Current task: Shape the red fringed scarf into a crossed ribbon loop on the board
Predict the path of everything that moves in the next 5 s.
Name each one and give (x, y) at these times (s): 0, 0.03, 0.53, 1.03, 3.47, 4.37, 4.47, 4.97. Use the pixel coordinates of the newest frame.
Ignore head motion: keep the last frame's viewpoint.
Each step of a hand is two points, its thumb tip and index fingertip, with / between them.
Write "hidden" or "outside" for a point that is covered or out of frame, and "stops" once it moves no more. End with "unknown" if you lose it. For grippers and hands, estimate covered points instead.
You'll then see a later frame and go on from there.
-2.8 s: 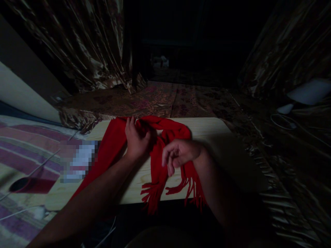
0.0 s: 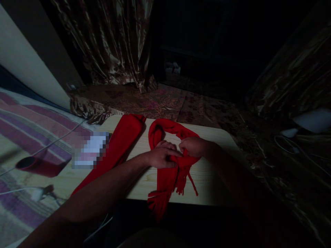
red fringed scarf: (175, 160) (175, 160) (176, 153) (178, 159) (175, 150) (179, 156) (181, 153) (184, 152)
left hand: (175, 167)/(182, 158) (175, 167)/(182, 158) (175, 168)/(181, 158) (175, 167)/(182, 158) (167, 132)/(165, 117) (175, 161)/(177, 157) (177, 157)/(175, 156) (172, 157)/(173, 155)
right hand: (189, 152)/(184, 153) (188, 152)/(185, 153) (182, 143)/(174, 137) (194, 131)/(193, 132) (189, 140)/(190, 130) (184, 166)/(185, 165) (187, 163)/(189, 163) (203, 156)/(201, 144)

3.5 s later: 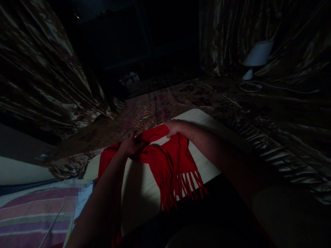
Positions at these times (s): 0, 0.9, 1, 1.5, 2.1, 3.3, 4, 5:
left hand: (147, 142)/(138, 132) (164, 165)/(164, 160) (163, 161)/(162, 160) (161, 162)/(161, 160) (151, 149)/(145, 138) (135, 152)/(131, 148) (145, 164)/(144, 160) (146, 167)/(145, 162)
right hand: (169, 137)/(166, 128) (172, 164)/(173, 162) (173, 160)/(176, 158) (183, 145)/(178, 136) (167, 139)/(161, 135) (186, 130)/(186, 131) (179, 148)/(175, 142) (178, 130)/(178, 127)

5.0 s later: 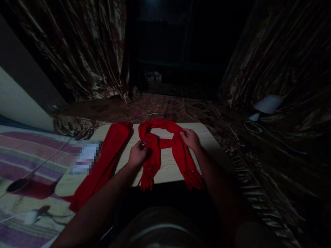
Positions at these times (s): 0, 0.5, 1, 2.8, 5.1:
red fringed scarf: (165, 143) (165, 143) (165, 143) (161, 144) (157, 140)
left hand: (146, 149)/(146, 145) (137, 145)/(135, 141) unknown

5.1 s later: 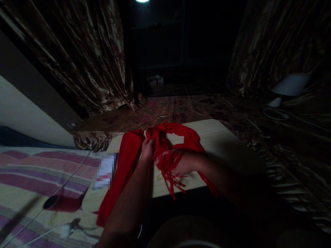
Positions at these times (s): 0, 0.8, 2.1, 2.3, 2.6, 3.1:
left hand: (156, 139)/(155, 137) (158, 143)/(153, 137) (160, 143)/(160, 145) (156, 140)/(159, 140) (151, 137)/(152, 138) (149, 137)/(155, 136)
right hand: (166, 164)/(159, 162) (170, 151)/(167, 149) (161, 149)/(165, 152) (164, 146)/(165, 150) (170, 137)/(168, 139) (183, 127)/(182, 129)

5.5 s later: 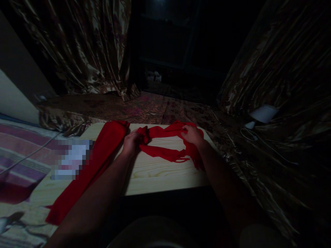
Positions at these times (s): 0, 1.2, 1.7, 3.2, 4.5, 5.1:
red fringed scarf: (161, 133) (163, 149) (162, 149) (160, 130) (160, 134) (161, 148)
right hand: (183, 132)/(183, 128) (160, 143)/(161, 142) (159, 140)/(159, 135) (212, 126)/(214, 123) unknown

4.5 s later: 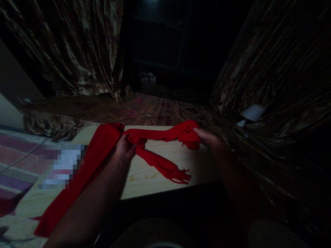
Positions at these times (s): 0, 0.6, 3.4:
red fringed scarf: (155, 136) (156, 149) (155, 140)
left hand: (133, 133)/(136, 130) (154, 147)/(151, 145) (141, 134)/(140, 131)

